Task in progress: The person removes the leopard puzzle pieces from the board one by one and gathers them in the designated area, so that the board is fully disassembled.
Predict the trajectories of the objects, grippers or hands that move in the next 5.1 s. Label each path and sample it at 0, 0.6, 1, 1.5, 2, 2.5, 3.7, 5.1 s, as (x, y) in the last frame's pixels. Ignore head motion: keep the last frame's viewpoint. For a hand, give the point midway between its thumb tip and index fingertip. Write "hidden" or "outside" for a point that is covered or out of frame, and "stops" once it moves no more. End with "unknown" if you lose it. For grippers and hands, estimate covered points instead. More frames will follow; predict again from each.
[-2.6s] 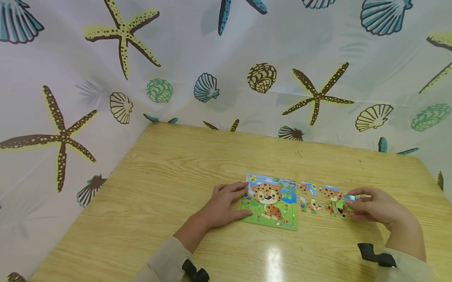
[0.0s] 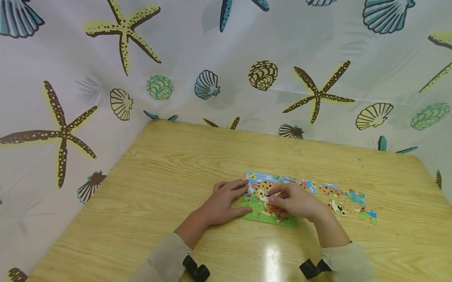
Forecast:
green grass corner puzzle piece: (254, 209) (254, 209) (254, 209) (257, 206) (283, 206) (308, 210) (309, 222) (309, 222)
right hand: (253, 191) (241, 195) (241, 195) (249, 193) (269, 194) (291, 200) (293, 201) (257, 197)

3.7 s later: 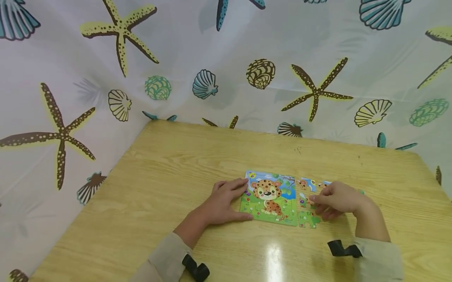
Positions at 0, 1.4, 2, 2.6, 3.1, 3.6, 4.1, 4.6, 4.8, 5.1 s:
leopard body puzzle piece: (270, 209) (270, 208) (272, 209) (280, 207) (320, 208) (339, 219) (343, 221) (341, 222) (341, 222) (346, 221)
right hand: (292, 199) (257, 196) (261, 199) (268, 196) (302, 199) (316, 207) (321, 211) (319, 209) (316, 207) (293, 196)

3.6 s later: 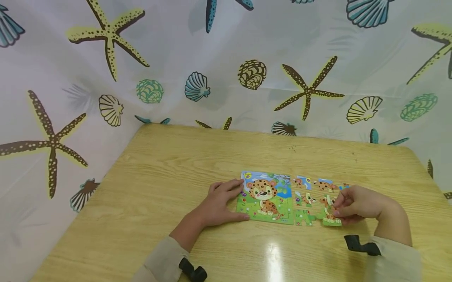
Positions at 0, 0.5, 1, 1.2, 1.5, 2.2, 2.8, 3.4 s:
green leopard tail corner puzzle piece: (282, 211) (282, 211) (282, 211) (282, 211) (282, 211) (283, 210) (290, 207) (320, 222)
right hand: (311, 205) (316, 209) (314, 207) (311, 205) (287, 195) (261, 201) (274, 194) (302, 209)

